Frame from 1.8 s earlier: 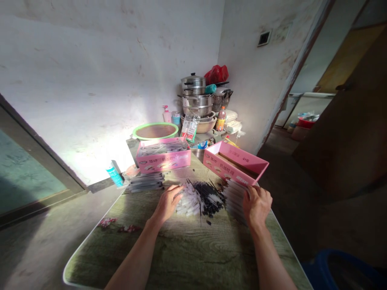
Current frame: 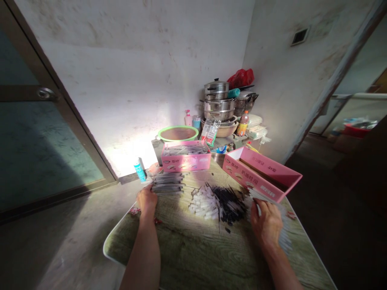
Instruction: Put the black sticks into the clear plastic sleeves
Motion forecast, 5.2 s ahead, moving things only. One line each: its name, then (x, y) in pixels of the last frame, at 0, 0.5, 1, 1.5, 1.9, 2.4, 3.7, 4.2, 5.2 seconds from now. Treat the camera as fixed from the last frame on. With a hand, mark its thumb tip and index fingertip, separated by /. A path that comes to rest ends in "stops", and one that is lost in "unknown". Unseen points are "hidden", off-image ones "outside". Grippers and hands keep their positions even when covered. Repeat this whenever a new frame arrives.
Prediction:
clear plastic sleeve: hidden (165, 181) (173, 185) (204, 189) (218, 202) stops
left hand: (152, 190)/(153, 185) (162, 185)/(164, 182) (166, 186)/(168, 186) (192, 190)/(193, 190) (203, 200)/(205, 200) stops
right hand: (253, 203)/(254, 200) (254, 203)/(254, 201) (255, 203)/(253, 200) (240, 204)/(234, 206) (237, 203)/(235, 214) (237, 204)/(235, 214) (231, 211)/(233, 212) (231, 208)/(232, 216) (235, 206)/(231, 212)

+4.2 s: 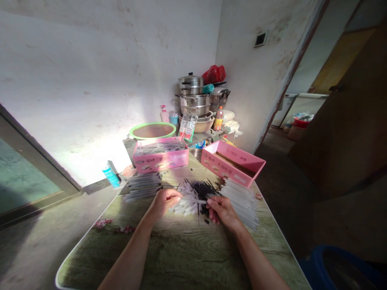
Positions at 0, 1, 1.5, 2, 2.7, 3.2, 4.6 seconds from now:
clear plastic sleeve: (194, 201) (195, 199) (196, 199) (185, 187) (201, 193) hidden hidden
left hand: (179, 199)/(181, 199) (180, 199)/(182, 198) (179, 198)/(181, 197) (173, 191)/(175, 191) (176, 193)/(180, 193) (180, 198)/(184, 197) (144, 199)/(145, 197)
right hand: (207, 201)/(209, 207) (211, 198)/(208, 204) (212, 198)/(213, 206) (224, 194)/(221, 197) (215, 197)/(213, 202) unknown

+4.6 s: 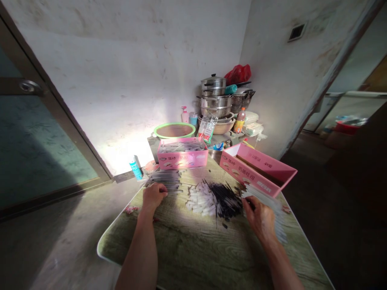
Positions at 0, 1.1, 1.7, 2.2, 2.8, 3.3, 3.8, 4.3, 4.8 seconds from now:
clear plastic sleeve: (169, 192) (211, 202) (214, 201) (214, 203) (214, 204) (213, 201) (209, 196) (213, 201) (199, 187)
left hand: (165, 193)/(166, 192) (205, 200)/(207, 198) (199, 197)/(201, 196) (199, 197)/(200, 197) (199, 197)/(200, 197) (197, 196)/(198, 196) (197, 195)/(198, 195) (198, 196)/(199, 195) (189, 188)/(189, 187)
right hand: (244, 199)/(244, 201) (227, 204)/(226, 213) (231, 203)/(229, 211) (228, 206)/(229, 211) (228, 207)/(229, 213) (229, 208)/(231, 211) (229, 214)/(228, 212) (229, 205)/(229, 212) (244, 203)/(241, 208)

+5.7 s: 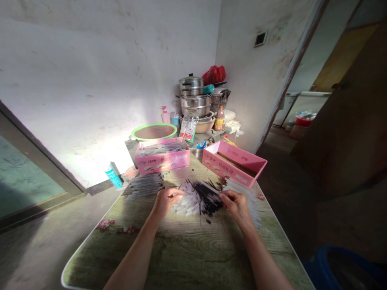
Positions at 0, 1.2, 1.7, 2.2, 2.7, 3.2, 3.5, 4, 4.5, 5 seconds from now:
clear plastic sleeve: hidden hidden (146, 195) (158, 190) (198, 198) (198, 200) stops
left hand: (181, 197)/(183, 196) (132, 193)/(133, 184) (138, 196)/(133, 195) (154, 194)/(154, 193) (182, 201)/(183, 198) stops
right hand: (222, 194)/(221, 199) (224, 195)/(225, 194) (225, 194)/(226, 193) (222, 194)/(221, 196) (216, 193)/(213, 206) (214, 195)/(214, 209) (212, 200)/(213, 207) (212, 201)/(213, 205) (212, 198)/(213, 208) (212, 203)/(214, 208)

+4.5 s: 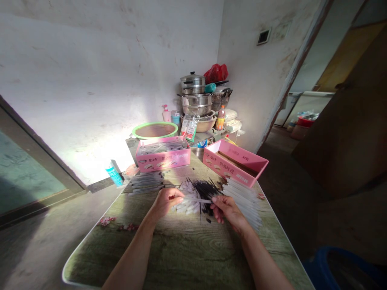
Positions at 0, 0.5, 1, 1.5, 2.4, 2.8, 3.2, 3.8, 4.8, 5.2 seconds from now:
clear plastic sleeve: (198, 201) (197, 200) (193, 190) (195, 195) (197, 200) (198, 203) (196, 201) (195, 200) (195, 197) (191, 199)
left hand: (182, 199)/(183, 199) (180, 199)/(182, 198) (175, 194)/(177, 194) (178, 196)/(179, 196) (183, 199)/(185, 197) (184, 201)/(186, 201) (183, 199)/(186, 198) (183, 192)/(183, 197) (181, 191)/(183, 193) (181, 188)/(180, 194)
right hand: (213, 197)/(214, 207) (212, 202)/(215, 207) (215, 200)/(214, 201) (216, 197)/(212, 196) (210, 200)/(212, 210) (210, 204)/(213, 210) (211, 200)/(209, 211) (208, 202)/(209, 211) (209, 200)/(208, 210) (204, 206)/(209, 219)

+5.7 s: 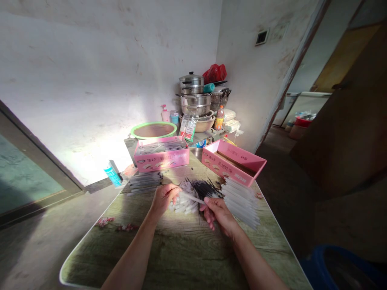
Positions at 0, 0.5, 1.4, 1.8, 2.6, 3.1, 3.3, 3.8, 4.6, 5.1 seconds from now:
clear plastic sleeve: (192, 197) (193, 198) (215, 186) (237, 190) hidden hidden hidden hidden hidden hidden
clear plastic sleeve: hidden hidden hidden hidden hidden (150, 189) (172, 188) (196, 202) (198, 195) (194, 197)
left hand: (178, 189)/(181, 192) (179, 193)/(182, 192) (179, 191)/(180, 192) (181, 196)/(185, 193) (146, 192)/(149, 188) (154, 192)/(155, 191) (170, 189)/(171, 189) (195, 201)/(196, 202) (180, 191)/(181, 189) (180, 191)/(181, 193)
right hand: (206, 198)/(202, 209) (205, 198)/(202, 213) (222, 191)/(220, 196) (244, 192)/(244, 190) (220, 194)/(220, 193) (220, 194)/(220, 193) (215, 195)/(215, 200) (205, 200)/(203, 210) (212, 194)/(210, 206) (209, 198)/(208, 209)

